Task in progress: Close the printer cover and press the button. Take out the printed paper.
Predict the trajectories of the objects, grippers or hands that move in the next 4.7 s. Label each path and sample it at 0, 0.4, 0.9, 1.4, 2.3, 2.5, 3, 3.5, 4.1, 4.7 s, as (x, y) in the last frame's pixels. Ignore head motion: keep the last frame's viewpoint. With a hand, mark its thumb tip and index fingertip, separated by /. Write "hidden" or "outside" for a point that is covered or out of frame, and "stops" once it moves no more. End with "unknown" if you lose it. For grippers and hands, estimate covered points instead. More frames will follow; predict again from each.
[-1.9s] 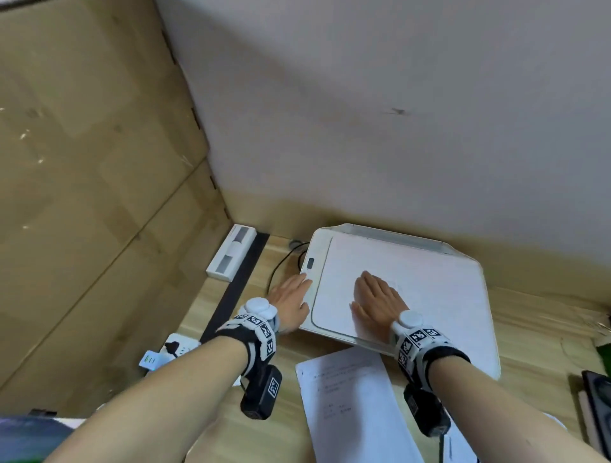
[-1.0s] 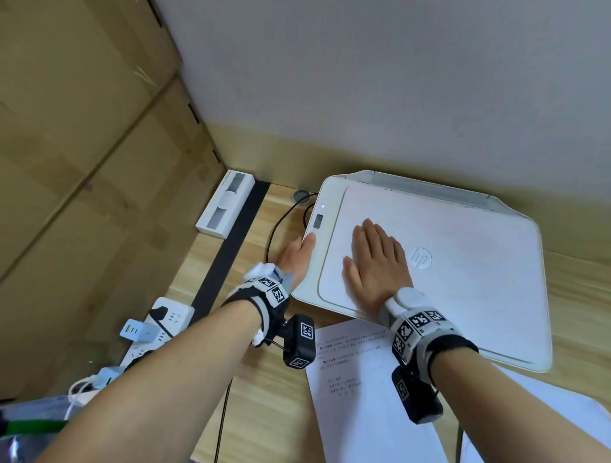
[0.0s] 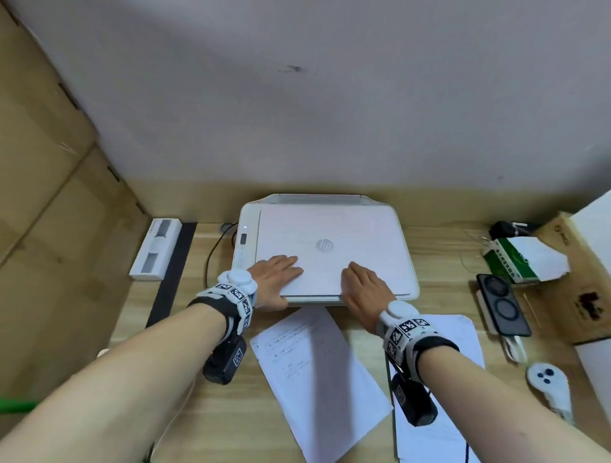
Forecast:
white printer cover: (329, 248) (328, 246) (342, 182) (334, 166) (331, 161) stops
printed sheet with black stripe: hidden hidden (325, 252) (325, 252) (325, 259) (333, 274) (426, 341) (442, 388) stops
white sheet with a few lines of text: (320, 380) (320, 380) (320, 380) (320, 380) (320, 380) (320, 380) (320, 380) (320, 380) (327, 391) (323, 342)
left hand: (285, 300)/(299, 268) (292, 292)/(313, 260) (291, 173)/(308, 172) (283, 153)/(310, 114) (307, 311)/(316, 273) (305, 308)/(330, 281) (389, 360)/(422, 352) (401, 393)/(428, 378) (301, 373)/(313, 357) (297, 317)/(311, 301)
right hand: (346, 296)/(346, 275) (360, 293)/(363, 270) (362, 176)/(373, 171) (359, 166)/(371, 121) (337, 280)/(346, 280) (352, 290)/(354, 293) (465, 354)/(470, 356) (491, 392)/(491, 387) (365, 387)/(367, 390) (371, 300)/(364, 294)

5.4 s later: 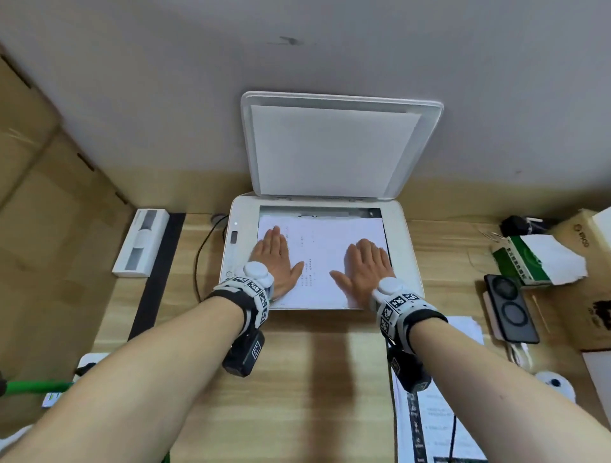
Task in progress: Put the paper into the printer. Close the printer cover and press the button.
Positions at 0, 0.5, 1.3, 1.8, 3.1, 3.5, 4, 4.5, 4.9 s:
white printer cover: (334, 148) (334, 148) (334, 148) (333, 151) (331, 249) stops
white sheet with a few lines of text: (320, 262) (321, 246) stops
left hand: (299, 260)/(280, 233) (300, 249)/(282, 225) (295, 230)/(286, 210) (271, 134)/(268, 98) (223, 277)/(212, 257) (229, 253)/(223, 256) (233, 250)/(238, 257) (233, 249)/(238, 252) (257, 260)/(259, 226)
right hand: (333, 268)/(354, 260) (334, 256)/(349, 228) (341, 244)/(354, 230) (358, 170)/(368, 126) (263, 262)/(273, 231) (257, 260)/(267, 230) (260, 260)/(268, 230) (260, 260)/(269, 230) (280, 273)/(283, 243)

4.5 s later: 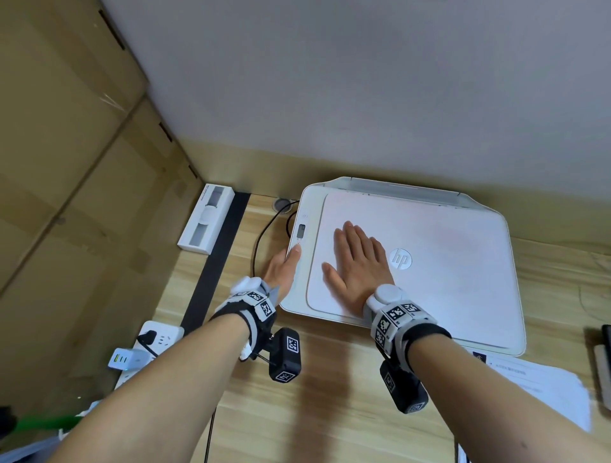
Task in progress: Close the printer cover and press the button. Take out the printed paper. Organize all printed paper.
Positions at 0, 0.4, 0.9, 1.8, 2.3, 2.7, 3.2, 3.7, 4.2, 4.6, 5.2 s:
white printer cover: (411, 264) (411, 264) (408, 260) (441, 151) stops
white sheet with a few lines of text: (412, 267) (412, 267) (412, 267) (412, 267) (408, 264) (407, 315) (453, 392) outside outside hidden hidden
stack of printed papers: (535, 396) (535, 396) (535, 396) (535, 396) (535, 396) (535, 396) (535, 396) (535, 396) outside outside (394, 440)
left hand: (298, 245)/(301, 247) (326, 264)/(332, 224) (332, 315)/(375, 274) (356, 153)/(407, 94) (359, 268)/(375, 234) (356, 331)/(381, 295) (389, 377)/(429, 367) (464, 431)/(499, 428) (450, 456)/(454, 435) outside/(380, 448) (328, 387)/(319, 361)
right hand: (328, 263)/(340, 230) (349, 284)/(356, 248) (417, 326)/(428, 300) (496, 143)/(523, 96) (411, 285)/(418, 265) (401, 341)/(414, 335) (492, 382)/(503, 369) outside outside outside/(478, 462) (418, 428)/(425, 398)

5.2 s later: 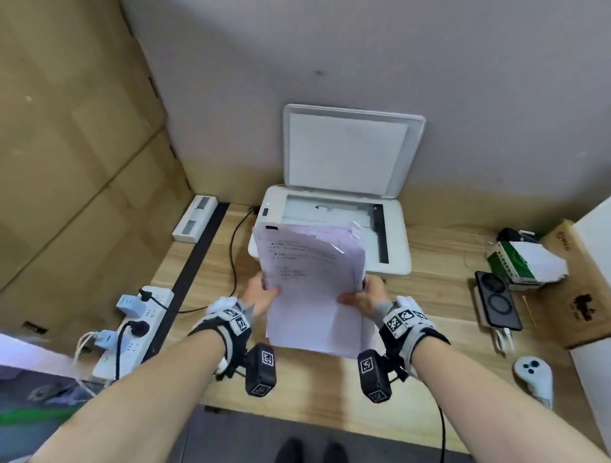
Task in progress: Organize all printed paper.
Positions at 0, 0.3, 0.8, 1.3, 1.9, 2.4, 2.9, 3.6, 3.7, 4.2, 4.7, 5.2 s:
stack of printed papers: (313, 289) (316, 239) (318, 286) (320, 273) (315, 264) (313, 268) (313, 270) (318, 259) (319, 262) (325, 270) stops
left hand: (279, 289)/(275, 279) (274, 253)/(274, 240) (285, 282)/(287, 277) (288, 261)/(292, 251) (289, 243)/(287, 233) (286, 229)/(282, 239) (293, 225)/(284, 237) (305, 228)/(304, 221) (310, 241)/(303, 228) (291, 274)/(288, 277) (288, 272)/(285, 268) (287, 278)/(289, 272)
right hand: (336, 306)/(345, 298) (342, 265)/(347, 254) (343, 286)/(348, 273) (348, 268)/(349, 250) (344, 246)/(350, 241) (357, 231)/(350, 244) (344, 265)/(350, 268) (353, 243)/(356, 253) (353, 250)/(356, 257) (351, 279)/(356, 274) (350, 282)/(352, 279) (350, 291)/(352, 283)

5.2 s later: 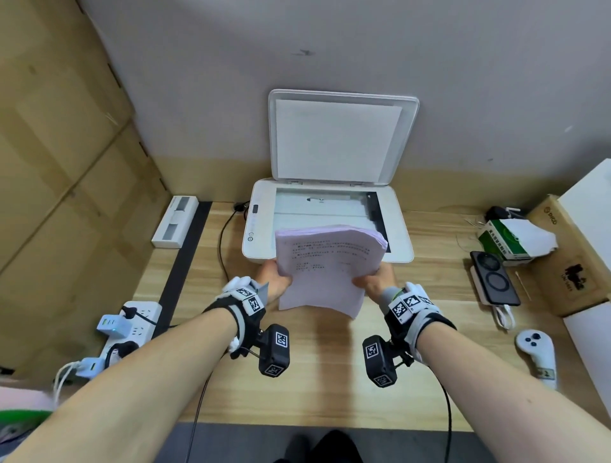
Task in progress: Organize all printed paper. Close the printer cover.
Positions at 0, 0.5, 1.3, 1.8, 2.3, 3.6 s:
white printer cover: (338, 138) (338, 138) (338, 138) (338, 138) (338, 138) (345, 159)
stack of printed papers: (327, 269) (322, 305) (319, 322) stops
left hand: (288, 279)/(289, 272) (285, 306)/(290, 298) (283, 318)/(286, 306) (278, 301)/(282, 292) (279, 228)/(289, 226) (271, 164)/(275, 162)
right hand: (356, 286)/(357, 278) (358, 313)/(356, 310) (358, 322)/(351, 309) (356, 308)/(352, 301) (369, 229)/(362, 223) (423, 167)/(420, 164)

